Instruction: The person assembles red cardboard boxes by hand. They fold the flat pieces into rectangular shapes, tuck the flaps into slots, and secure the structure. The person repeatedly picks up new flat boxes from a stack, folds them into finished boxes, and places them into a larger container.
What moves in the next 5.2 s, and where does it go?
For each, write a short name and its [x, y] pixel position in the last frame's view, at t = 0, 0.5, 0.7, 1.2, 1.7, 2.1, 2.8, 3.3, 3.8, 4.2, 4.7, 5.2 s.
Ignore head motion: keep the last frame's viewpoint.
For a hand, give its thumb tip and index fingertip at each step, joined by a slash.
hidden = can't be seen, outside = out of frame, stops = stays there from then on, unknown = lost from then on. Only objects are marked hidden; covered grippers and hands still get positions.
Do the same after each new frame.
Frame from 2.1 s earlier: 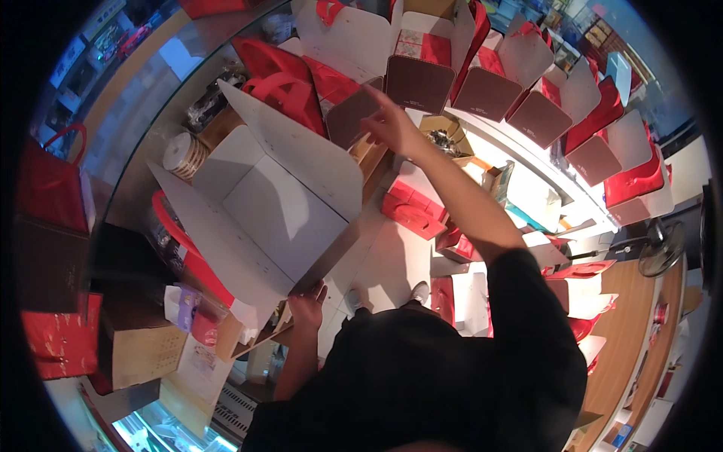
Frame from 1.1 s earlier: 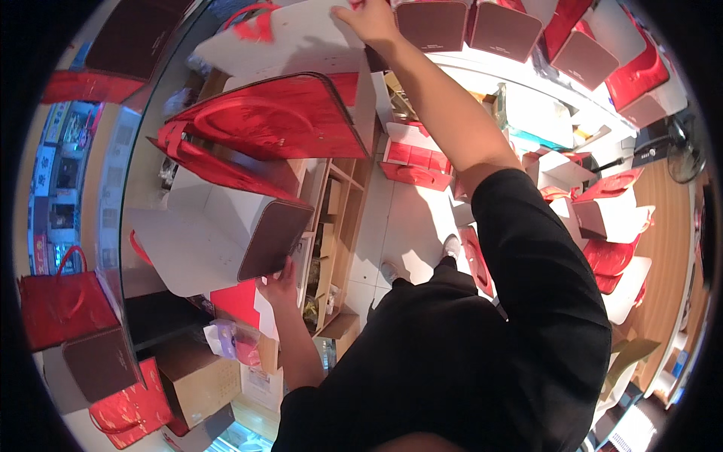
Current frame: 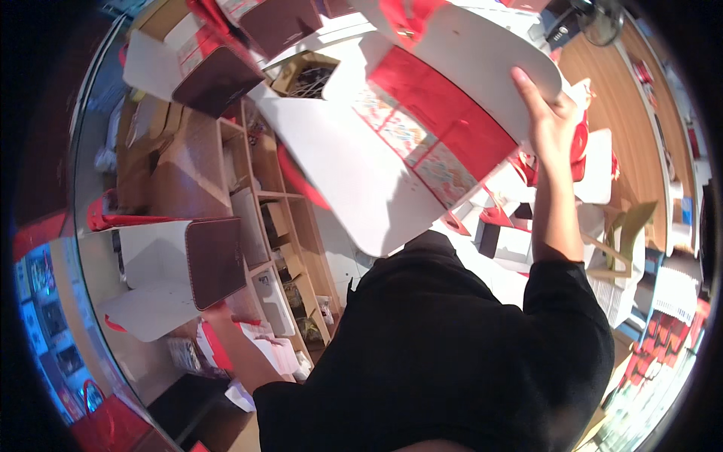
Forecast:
red and brown gift carrier box with white lining: [175, 266] [166, 184] [166, 184] [166, 184] [166, 184] [166, 184] [166, 184] [159, 195] [166, 214] [153, 204] stops
red and brown gift carrier box filled with red cartons: [420, 136] [511, 168] [500, 155] [477, 106] [455, 105] [447, 111] [447, 111] [447, 111] hidden hidden hidden hidden
red folding carton: [217, 345] [217, 345] [217, 345] [217, 345] [217, 345] [217, 345] [217, 345] [217, 345] [217, 345] [217, 345] [239, 343] [231, 352]
left hand: [191, 296]/[194, 281] [277, 197]/[290, 199] [423, 120]/[424, 139] [456, 92]/[453, 94] [440, 102]/[436, 98] [413, 181]/[401, 182] [343, 259]/[341, 257] [285, 265]/[278, 260] [238, 248]/[234, 245] [248, 290]/[245, 288] [282, 350]/[280, 347] [273, 355]/[270, 353]
right hand: [514, 75]/[513, 68] [574, 143]/[574, 140] [554, 130]/[554, 127] [524, 104]/[523, 104] [496, 110]/[499, 110] [454, 170]/[461, 173] [341, 131]/[333, 114] [209, 195]/[199, 193] [197, 245]/[183, 244] [230, 293]/[235, 292] [247, 314]/[248, 305] [239, 313]/[241, 309]

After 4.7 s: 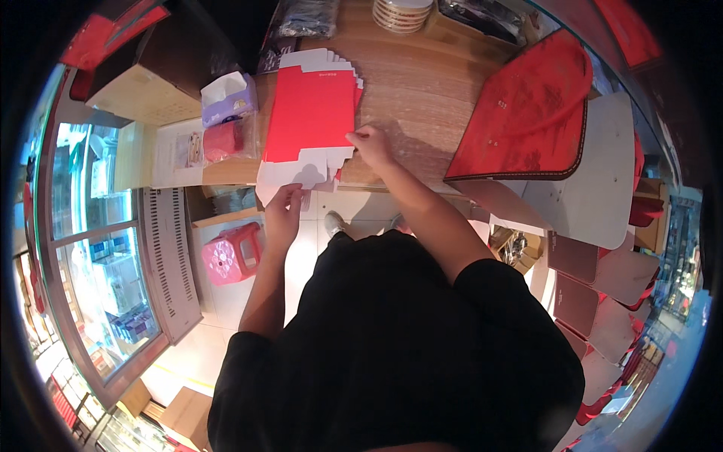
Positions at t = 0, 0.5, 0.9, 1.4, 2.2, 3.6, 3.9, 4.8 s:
red folding carton: [311, 113] [309, 113] [319, 103] [325, 137] [280, 148] [387, 155] [420, 197] [438, 247]
left hand: [298, 191]/[300, 185] [294, 179]/[295, 172] [279, 164]/[267, 146] [296, 131]/[278, 122] [285, 153]/[293, 165] [366, 165]/[333, 114] [381, 201]/[317, 112] [377, 200]/[349, 133]
right hand: [344, 135]/[352, 136] [351, 130]/[354, 131] [391, 129]/[387, 117] [401, 122]/[389, 109] [319, 145]/[293, 107] [422, 180]/[467, 101] [439, 198]/[495, 93] [460, 218]/[493, 164]

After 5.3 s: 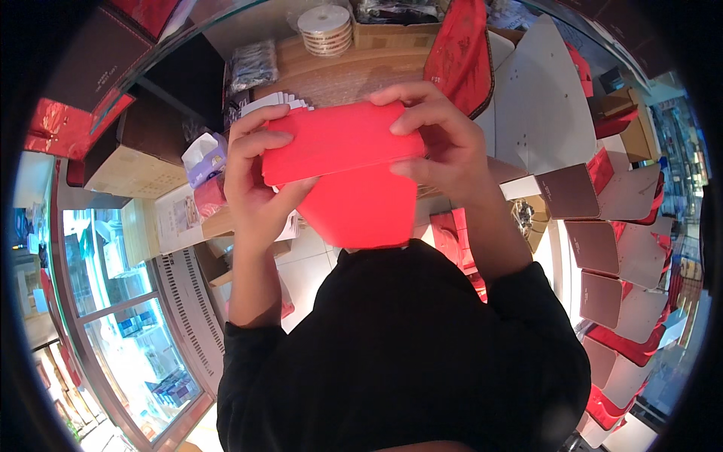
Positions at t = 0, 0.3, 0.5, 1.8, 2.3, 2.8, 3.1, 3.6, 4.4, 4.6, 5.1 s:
red folding carton: [350, 181] [343, 174] [350, 168] [343, 176] [339, 179] [337, 185] [338, 188] [334, 188] [335, 179] [352, 172] [298, 157]
left hand: [321, 175]/[284, 133] [329, 176]/[294, 126] [337, 174]/[304, 116] [322, 174]/[293, 119] [313, 176]/[292, 126] [315, 178]/[298, 131] [318, 179]/[299, 132] [318, 173]/[303, 132] [316, 164]/[301, 119] [335, 152]/[317, 93] [245, 166]/[236, 151]
right hand: [390, 174]/[392, 126] [381, 172]/[379, 132] [379, 168]/[375, 129] [379, 97]/[355, 74] [356, 123]/[337, 77] [367, 139]/[340, 100] [370, 137]/[343, 99] [359, 166]/[348, 99] [381, 162]/[368, 110] [376, 143]/[384, 77] [366, 196]/[381, 146]

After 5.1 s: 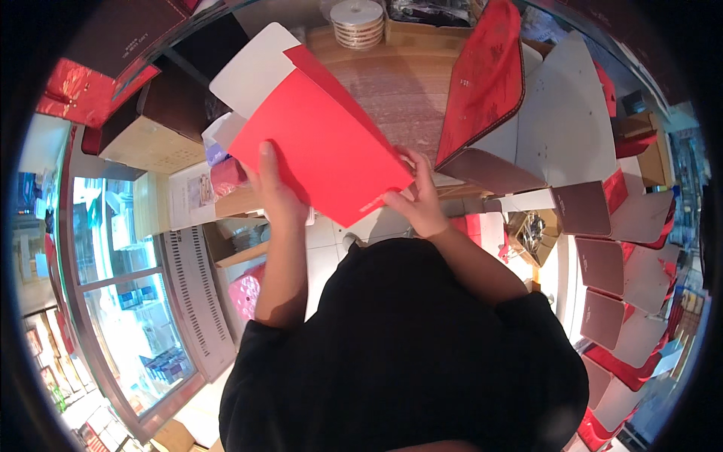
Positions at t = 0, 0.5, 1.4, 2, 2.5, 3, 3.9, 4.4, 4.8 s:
red folding carton: [320, 145] [351, 177] [367, 178] [376, 187] [379, 185] [382, 186] [389, 182] [383, 178] [380, 177]
left hand: [266, 149]/[257, 134] [329, 149]/[279, 104] [333, 164]/[303, 115] [341, 158]/[328, 126] [340, 159]/[331, 133] [341, 157]/[332, 134] [361, 167]/[346, 126] [379, 163]/[364, 105] [366, 159]/[344, 118]
right hand: [385, 189]/[403, 141] [378, 178]/[395, 82] [396, 167]/[382, 85] [403, 155]/[405, 124] [414, 152]/[407, 124] [414, 144]/[407, 128] [411, 164]/[405, 127] [405, 172]/[383, 120] [409, 145]/[384, 103]

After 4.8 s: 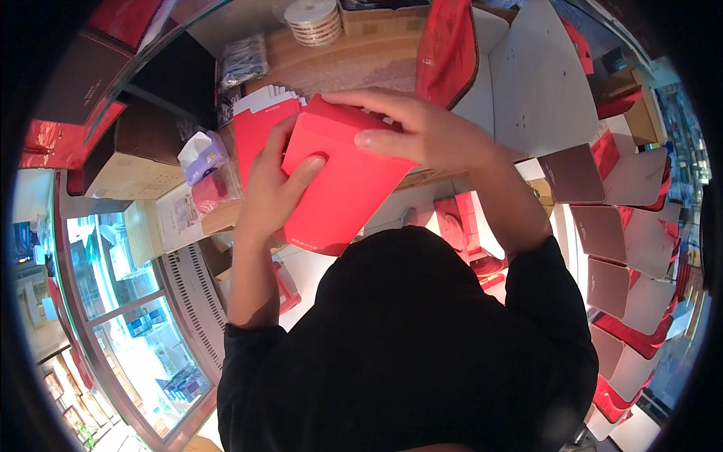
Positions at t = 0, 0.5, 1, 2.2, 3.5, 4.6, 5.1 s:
red folding carton: [341, 175] [335, 172] [331, 175] [336, 176] [338, 173] [327, 161] [428, 187]
left hand: [324, 159]/[301, 119] [316, 162]/[293, 118] [315, 160]/[292, 117] [327, 163]/[301, 117] [300, 138]/[283, 94] [298, 136]/[257, 90] [377, 223]/[370, 120]
right hand: [364, 138]/[334, 98] [358, 126]/[326, 83] [352, 137]/[318, 96] [344, 131]/[325, 95] [363, 142]/[348, 103] [362, 117]/[355, 80] [450, 223]/[468, 105]

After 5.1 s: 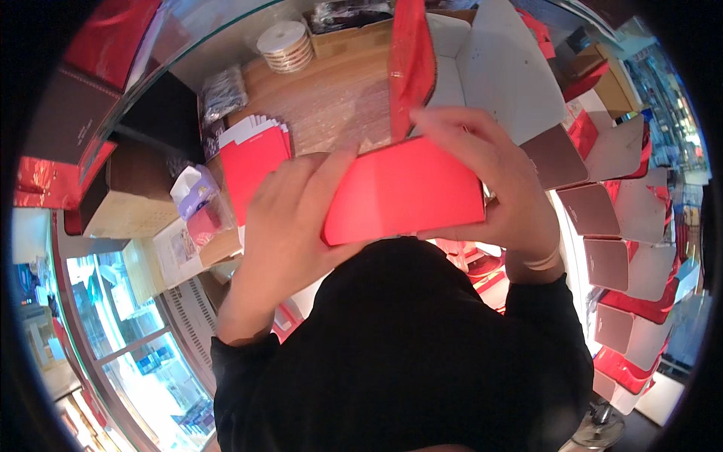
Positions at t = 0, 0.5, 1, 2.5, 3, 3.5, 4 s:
red and brown gift carrier box with white lining: [463, 85] [463, 85] [463, 85] [452, 102] [451, 99] [457, 86] [454, 75]
red folding carton: [404, 192] [468, 196] [511, 197] [454, 36] [434, 95] [430, 70] [428, 62]
left hand: [364, 233]/[344, 139] [411, 218]/[431, 147] [459, 220]/[494, 144] [385, 87]/[381, 49] [378, 90]/[379, 49] [394, 101]/[398, 54] [410, 90]/[396, 48]
right hand: [430, 223]/[428, 111] [477, 236]/[500, 152] [502, 232]/[539, 147] [472, 76]/[496, 48] [433, 96]/[429, 80] [422, 70]/[420, 53] [432, 70]/[428, 47]

